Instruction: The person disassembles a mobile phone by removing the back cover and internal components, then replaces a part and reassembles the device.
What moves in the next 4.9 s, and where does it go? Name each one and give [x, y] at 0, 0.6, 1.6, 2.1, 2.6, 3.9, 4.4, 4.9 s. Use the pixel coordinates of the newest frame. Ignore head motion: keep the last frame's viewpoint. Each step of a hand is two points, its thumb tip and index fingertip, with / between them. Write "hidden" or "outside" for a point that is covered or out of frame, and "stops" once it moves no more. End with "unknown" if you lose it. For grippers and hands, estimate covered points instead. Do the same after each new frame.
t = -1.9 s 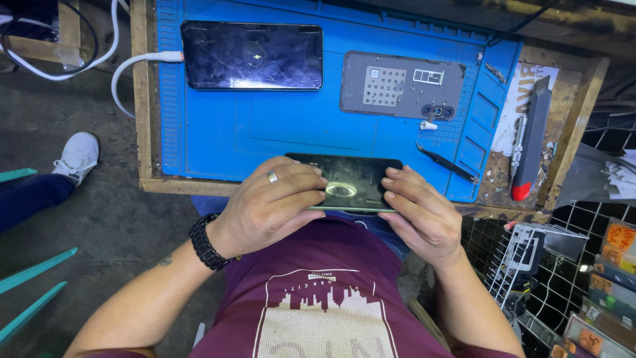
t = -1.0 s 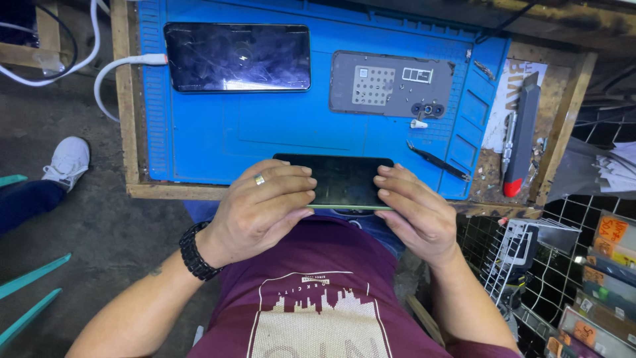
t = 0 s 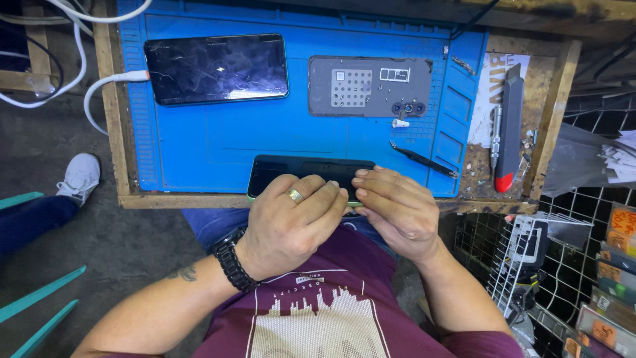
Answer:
black phone body with screen and exposed circuitry: [312, 179] [310, 172] [317, 170] [318, 168] [318, 167] [322, 149] [303, 134] [301, 133]
green-edged phone frame: [312, 186] [310, 182] [317, 180] [318, 178] [318, 175] [318, 161] [304, 166] [301, 166]
left hand: [337, 210]/[343, 192] [341, 198]/[350, 181] [343, 194]/[351, 175] [343, 193]/[350, 174] [343, 190]/[350, 173] [305, 162]/[307, 140] [288, 141]/[289, 131] [284, 138]/[282, 125]
right hand: [352, 207]/[358, 193] [363, 191]/[369, 183] [375, 187]/[390, 180] [373, 186]/[394, 179] [377, 182]/[396, 179] [374, 180]/[382, 164] [370, 131]/[361, 113] [333, 120]/[330, 107]

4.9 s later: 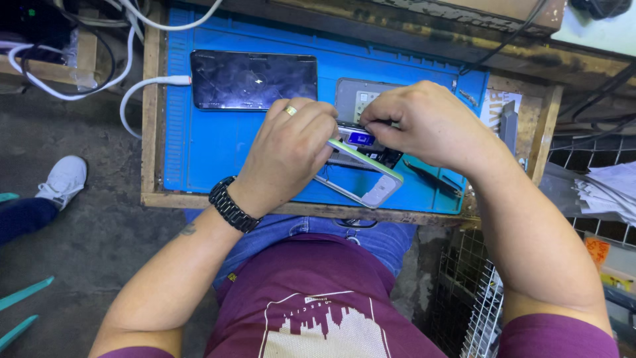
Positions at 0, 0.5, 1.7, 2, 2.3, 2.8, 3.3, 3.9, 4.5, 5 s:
left hand: [328, 143]/[332, 132] [326, 145]/[328, 132] [326, 145]/[328, 132] [328, 144]/[328, 133] [328, 147]/[328, 135] [330, 151]/[331, 137] [330, 150]/[332, 139] [326, 152]/[325, 122] [328, 155]/[326, 123] [329, 158]/[332, 121]
right hand: [370, 132]/[366, 122] [365, 133]/[362, 122] [362, 139]/[357, 125] [361, 136]/[360, 127] [358, 134]/[366, 128] [357, 135]/[368, 129] [356, 140]/[370, 133] [344, 138]/[360, 135] [329, 139]/[358, 134] [355, 137]/[356, 126]

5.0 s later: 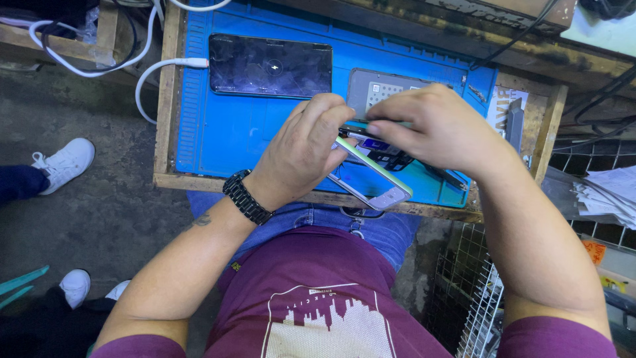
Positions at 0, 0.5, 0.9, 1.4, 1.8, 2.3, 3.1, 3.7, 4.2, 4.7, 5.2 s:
black phone body with screen and exposed circuitry: [353, 142] [364, 146] [362, 145] [360, 144] [361, 144] [360, 144] [361, 140] stops
green-edged phone frame: [355, 165] [361, 166] [361, 166] [362, 165] [363, 165] [363, 166] [365, 162] [368, 155] stops
left hand: [342, 150]/[351, 112] [350, 144]/[355, 112] [353, 144]/[355, 113] [354, 143]/[356, 113] [355, 143]/[356, 113] [354, 143]/[357, 115] [352, 133]/[354, 111] [350, 121]/[355, 101] [350, 125]/[356, 104] stops
right hand: [371, 130]/[371, 120] [435, 150]/[426, 137] [416, 148]/[409, 136] [410, 147]/[411, 137] [413, 146]/[410, 137] [412, 147]/[409, 138] [412, 139]/[406, 126] [413, 133]/[407, 119] [412, 133]/[407, 124] stops

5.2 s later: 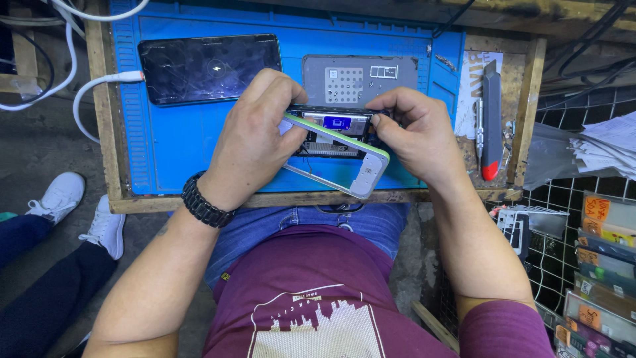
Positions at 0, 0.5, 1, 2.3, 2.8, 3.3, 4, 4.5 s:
green-edged phone frame: [326, 153] [327, 153] [328, 155] [329, 156] [328, 158] [328, 158] [329, 163] [315, 175]
left hand: [300, 122]/[300, 101] [299, 122]/[298, 101] [299, 124]/[300, 103] [301, 126]/[301, 104] [303, 127]/[303, 107] [303, 129]/[303, 106] [314, 136]/[308, 118] [310, 144]/[303, 125]
right hand: [373, 118]/[369, 110] [375, 119]/[369, 110] [375, 120]/[369, 112] [370, 123]/[369, 115] [374, 125]/[372, 115] [384, 130]/[374, 110] [383, 151]/[382, 119] [370, 207]/[367, 152]

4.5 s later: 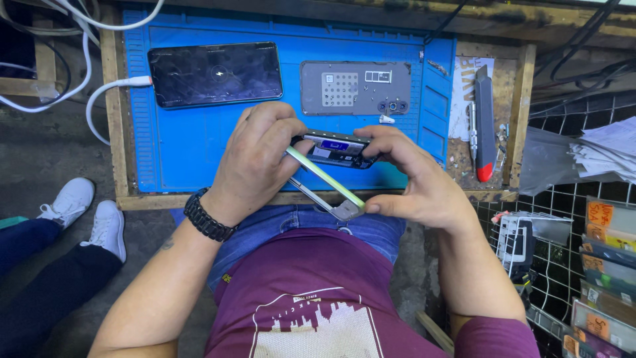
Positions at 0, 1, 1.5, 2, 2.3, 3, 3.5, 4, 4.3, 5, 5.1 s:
green-edged phone frame: [313, 178] [314, 179] [314, 177] [315, 175] [315, 173] [311, 175] [311, 154] [310, 150] [308, 147] [315, 144] [324, 136]
left hand: [308, 148]/[301, 130] [308, 151]/[301, 132] [309, 147]/[301, 129] [310, 144]/[303, 125] [310, 144]/[303, 126] [305, 145]/[301, 128] [302, 139]/[291, 108] [275, 143]/[251, 101] [288, 146]/[253, 95] [270, 131]/[258, 85] [243, 137]/[252, 82]
right hand: [366, 208]/[363, 155] [370, 160]/[370, 136] [371, 166]/[364, 129] [368, 172]/[366, 120] [366, 172]/[367, 123] [355, 221]/[355, 172] [364, 166]/[360, 160] [365, 160]/[357, 151] [363, 154]/[358, 137] [370, 141]/[367, 127] [378, 140]/[371, 130]

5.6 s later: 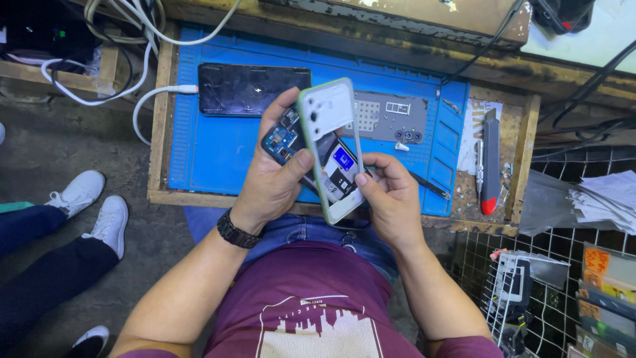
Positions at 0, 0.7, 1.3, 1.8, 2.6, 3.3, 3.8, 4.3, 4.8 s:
black phone body with screen and exposed circuitry: [316, 159] [334, 158] [343, 153] [342, 154] [340, 153] [339, 147] [338, 148] [340, 150] [343, 151]
green-edged phone frame: [333, 150] [339, 159] [349, 149] [349, 147] [341, 148] [339, 140] [344, 143] [345, 147] [346, 149]
left hand: [312, 156]/[295, 92] [334, 181]/[315, 86] [341, 164]/[322, 88] [337, 160]/[320, 87] [336, 154]/[322, 88] [332, 154]/[313, 88] [338, 161]/[326, 85] [341, 165]/[328, 87] [345, 175]/[334, 93]
right hand: [360, 177]/[361, 159] [365, 175]/[364, 143] [355, 195]/[361, 136] [353, 193]/[356, 136] [344, 196]/[350, 137] [339, 192]/[352, 130] [349, 184]/[353, 159] [346, 181]/[354, 168] [345, 186]/[353, 129]

